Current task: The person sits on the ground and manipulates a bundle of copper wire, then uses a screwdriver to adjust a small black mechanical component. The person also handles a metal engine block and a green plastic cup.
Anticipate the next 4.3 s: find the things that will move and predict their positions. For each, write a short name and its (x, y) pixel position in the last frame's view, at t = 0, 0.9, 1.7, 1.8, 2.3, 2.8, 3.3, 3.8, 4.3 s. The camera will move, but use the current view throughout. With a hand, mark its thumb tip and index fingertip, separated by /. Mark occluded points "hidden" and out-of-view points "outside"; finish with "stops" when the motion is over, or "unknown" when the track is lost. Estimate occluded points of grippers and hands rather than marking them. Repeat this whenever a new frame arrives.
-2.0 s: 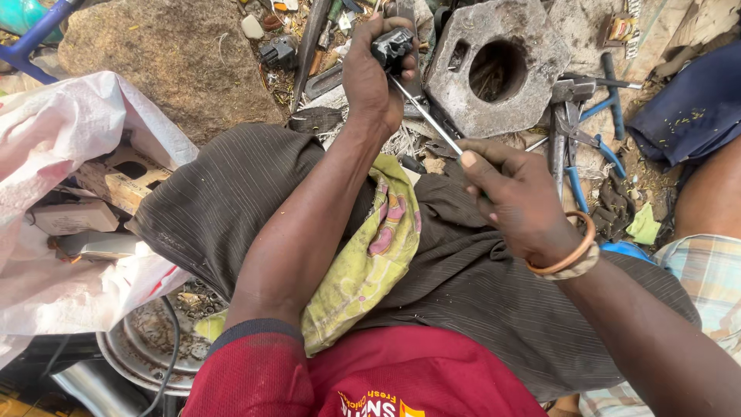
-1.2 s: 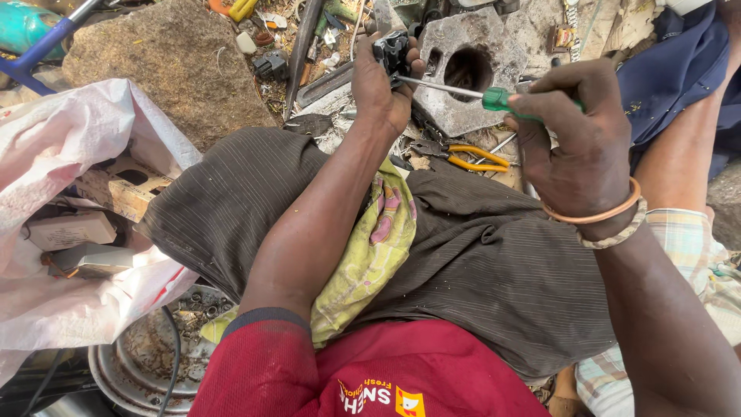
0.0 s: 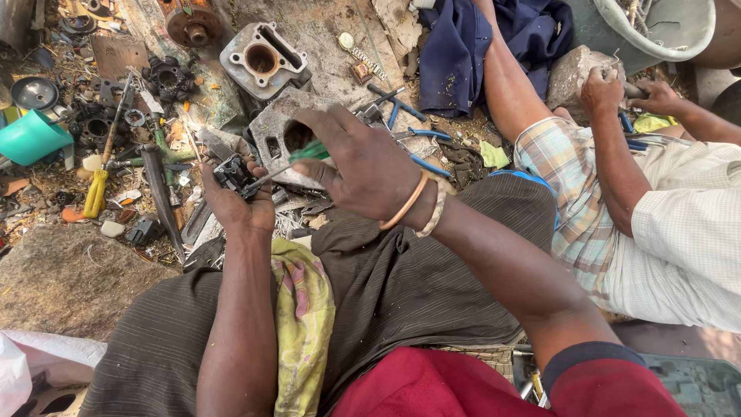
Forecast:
green-handled screwdriver: (292, 162) (314, 167) (296, 172) (295, 171) (291, 163) (298, 175) (326, 190) (308, 179) (286, 172)
small black mechanical component: (235, 176) (237, 173) (241, 167) (244, 167) (248, 164) (244, 166) (238, 161) (228, 162) (236, 161)
left hand: (201, 168)/(228, 159) (206, 163)/(226, 162) (207, 155)/(230, 146) (210, 158)/(233, 150) (212, 159)/(241, 147) (210, 157)/(237, 149) (206, 152)/(234, 146) (189, 154)/(220, 144) (198, 154)/(227, 142)
right hand: (302, 172)/(307, 129) (330, 176)/(338, 149) (319, 176)/(317, 153) (316, 169)/(315, 148) (315, 164)/(318, 145) (332, 179)/(318, 168) (347, 195)/(331, 183) (337, 186)/(315, 172) (316, 178)/(319, 164)

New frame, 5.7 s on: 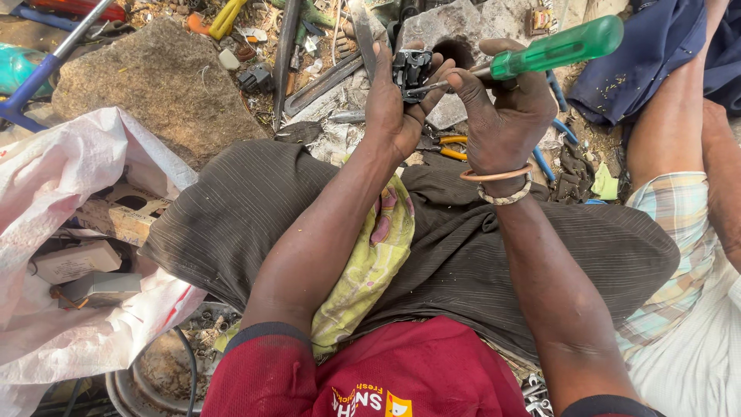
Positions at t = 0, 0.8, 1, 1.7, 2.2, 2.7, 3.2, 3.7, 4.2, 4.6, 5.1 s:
green-handled screwdriver: (496, 67) (496, 64) (490, 70) (500, 58) (494, 78) (493, 78) (499, 88) (495, 78) (506, 107) (474, 112) (534, 98)
small black mechanical component: (412, 73) (412, 70) (405, 68) (412, 72) (413, 74) (409, 75) (410, 72) (406, 72) (422, 83) (432, 86) (413, 70)
left hand: (376, 48)/(418, 46) (373, 49)/(416, 45) (370, 46)/(413, 41) (378, 49)/(420, 45) (376, 51)/(419, 46) (377, 50)/(419, 47) (374, 50)/(416, 46) (374, 48)/(417, 45) (411, 53)/(439, 44) (421, 64)/(451, 45) (407, 41)/(437, 47)
right hand: (450, 73)/(487, 44) (437, 75)/(454, 54) (442, 83)/(459, 53) (447, 78)/(468, 40) (444, 89)/(458, 63) (448, 87)/(468, 58) (439, 88)/(459, 63) (450, 83)/(490, 36) (471, 88)/(478, 94) (419, 111)/(459, 81) (498, 105)/(509, 77)

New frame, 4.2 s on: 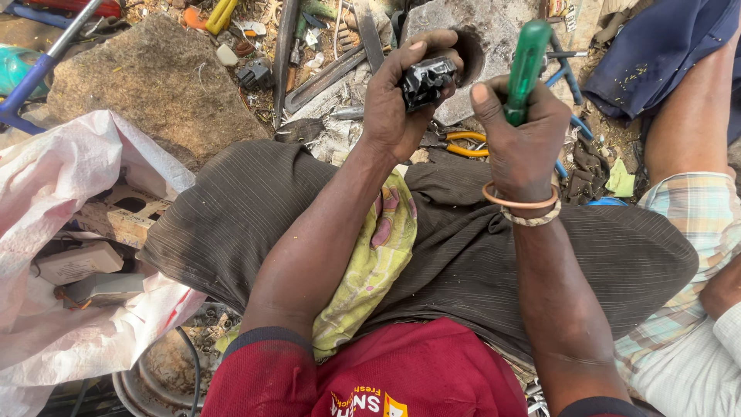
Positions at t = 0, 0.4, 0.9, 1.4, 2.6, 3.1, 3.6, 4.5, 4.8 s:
green-handled screwdriver: (516, 109) (482, 114) (546, 103) (557, 155) (510, 155) (514, 139) (512, 95) (503, 83) (502, 81)
small black mechanical component: (427, 82) (437, 86) (418, 68) (399, 64) (400, 70) (399, 65) (404, 66) (408, 83) (412, 82)
left hand: (415, 51)/(445, 41) (426, 62)/(458, 41) (411, 38)/(443, 43) (388, 38)/(422, 31) (389, 44)/(420, 42) (386, 40)/(418, 40) (389, 40)/(419, 36) (395, 57)/(429, 54) (399, 57)/(436, 51)
right hand: (479, 89)/(486, 94) (424, 113)/(466, 81) (507, 110)/(519, 80) (579, 173)/(646, 173) (531, 155)/(510, 164) (518, 148)/(523, 125) (530, 119)/(566, 72) (536, 106)/(569, 50) (523, 82)/(548, 45)

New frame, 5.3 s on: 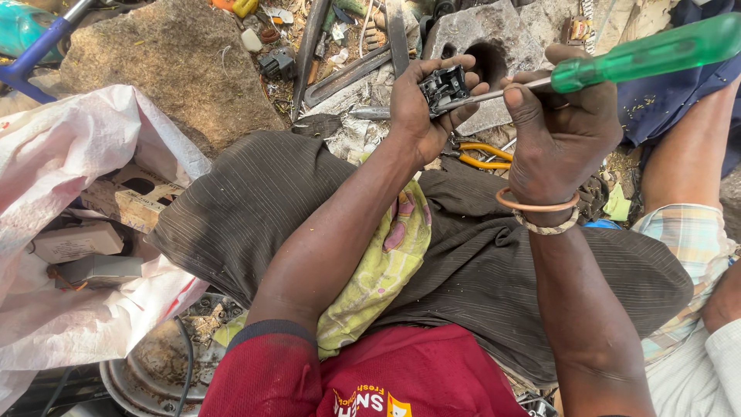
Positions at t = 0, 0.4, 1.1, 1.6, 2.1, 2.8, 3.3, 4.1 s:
green-handled screwdriver: (557, 79) (563, 78) (586, 86) (478, 109) (499, 101) (526, 100) (558, 108) (514, 128)
small black mechanical component: (445, 89) (444, 90) (449, 89) (446, 91) (460, 88) (454, 88) (465, 99) (483, 117)
small silver metal clip: hidden hidden hidden hidden hidden (483, 97) (515, 108) hidden
left hand: (430, 63)/(470, 60) (434, 60)/(471, 59) (436, 60)/(472, 58) (441, 63)/(469, 63) (446, 55)/(476, 61) (451, 55)/(480, 55) (499, 97)/(506, 91) (506, 119)/(516, 103)
right hand: (510, 90)/(557, 57) (504, 94)/(532, 67) (522, 98)/(544, 70) (448, 120)/(454, 109) (467, 103)/(469, 103) (506, 111)/(497, 103) (533, 113)/(524, 109) (514, 126)/(492, 114)

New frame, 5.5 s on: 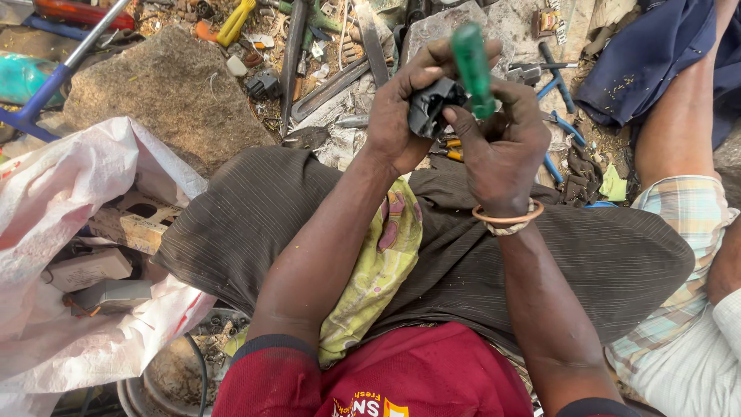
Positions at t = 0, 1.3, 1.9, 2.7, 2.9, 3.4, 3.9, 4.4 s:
green-handled screwdriver: (482, 104) (629, 348) (571, 137) (542, 135) (587, 143) (601, 218) (559, 230) (514, 213)
small black mechanical component: (433, 108) (574, 260) (525, 122) (463, 108) (440, 105) (448, 112) (456, 109) (455, 99)
left hand: (425, 69)/(460, 52) (568, 267)/(565, 253) (507, 89)/(513, 117) (457, 81)/(474, 84) (436, 80)/(461, 85) (446, 76)/(470, 83) (458, 77)/(470, 81) (451, 59)/(468, 72)
right hand: (458, 109)/(484, 93) (593, 340)/(655, 283) (556, 151)/(573, 102) (521, 135)/(537, 122) (567, 158)/(579, 129) (589, 250)/(585, 228) (556, 249)/(574, 224) (514, 230)/(527, 206)

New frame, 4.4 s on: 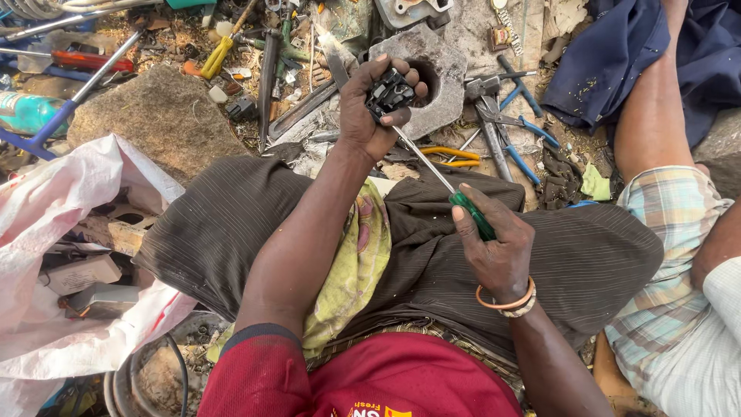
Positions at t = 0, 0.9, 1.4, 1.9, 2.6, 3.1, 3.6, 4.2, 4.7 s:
green-handled screwdriver: (454, 193) (463, 191) (467, 142) (435, 119) (438, 110) (421, 71) (335, 108) outside outside
small black mechanical component: (390, 94) (402, 97) (391, 97) (388, 96) (393, 99) (402, 103) (403, 92) hidden hidden
left hand: (380, 58)/(397, 68) (399, 71)/(414, 82) (374, 70)/(397, 73) (371, 74)/(393, 73) (376, 76)/(397, 75) (386, 76)/(406, 75) (398, 76)/(406, 81) (339, 271)/(302, 269) (293, 255)/(265, 254)
right hand: (456, 210)/(465, 185) (482, 196)/(462, 189) (480, 163)/(500, 133) (469, 128)/(472, 116) (468, 137)/(479, 96) (401, 114)/(421, 82) (398, 118)/(384, 101) outside outside

